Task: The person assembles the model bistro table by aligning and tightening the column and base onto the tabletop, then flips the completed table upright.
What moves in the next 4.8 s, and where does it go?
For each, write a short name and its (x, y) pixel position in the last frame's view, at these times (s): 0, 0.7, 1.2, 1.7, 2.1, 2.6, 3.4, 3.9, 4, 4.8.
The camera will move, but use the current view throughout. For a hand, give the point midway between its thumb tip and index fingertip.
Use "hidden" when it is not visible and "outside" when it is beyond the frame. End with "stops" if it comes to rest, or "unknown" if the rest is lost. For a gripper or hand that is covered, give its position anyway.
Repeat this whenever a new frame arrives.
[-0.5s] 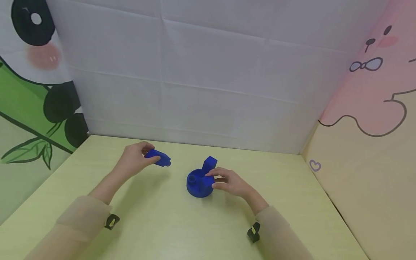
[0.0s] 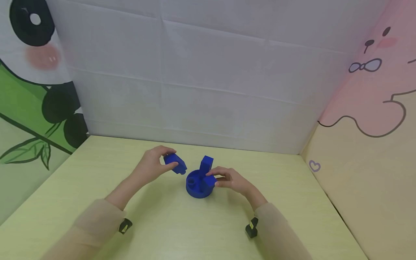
blue square table leg: (175, 163) (187, 174) (189, 174) (191, 173) stops
left hand: (171, 158) (185, 169) (187, 170) (190, 171) (193, 169) (192, 170) (190, 168) (190, 164) (190, 165) (192, 168)

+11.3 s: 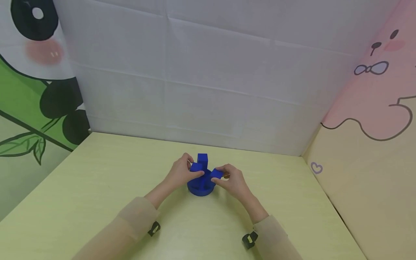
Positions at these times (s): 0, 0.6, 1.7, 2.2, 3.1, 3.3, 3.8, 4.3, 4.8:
blue square table leg: (196, 170) (198, 174) (199, 174) (196, 176) (195, 176) (195, 176) (193, 176) (193, 176) (187, 185)
blue round tabletop with two attached legs: (201, 183) (202, 183) (201, 182) (201, 182) (202, 183) (202, 183) (202, 183) (203, 183) (196, 192)
left hand: (193, 167) (195, 171) (198, 173) (196, 174) (192, 174) (192, 176) (190, 174) (189, 175) (183, 184)
right hand: (208, 174) (208, 174) (208, 174) (208, 173) (208, 174) (208, 174) (209, 174) (209, 175) (204, 182)

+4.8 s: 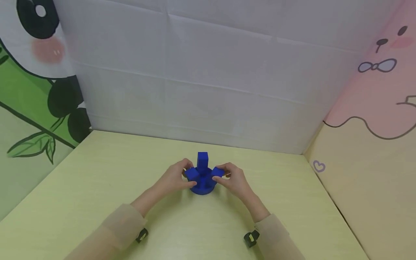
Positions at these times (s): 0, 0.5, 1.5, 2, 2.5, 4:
blue square table leg: (193, 176) (198, 173) (208, 167) (210, 163) hidden (201, 191)
blue round tabletop with two attached legs: (202, 181) (206, 183) (215, 184) (217, 181) (220, 178) (215, 175)
left hand: (190, 175) (195, 171) (205, 161) (205, 157) (200, 179) (202, 175)
right hand: (209, 172) (214, 170) (214, 188) (217, 182) (228, 173) (219, 174)

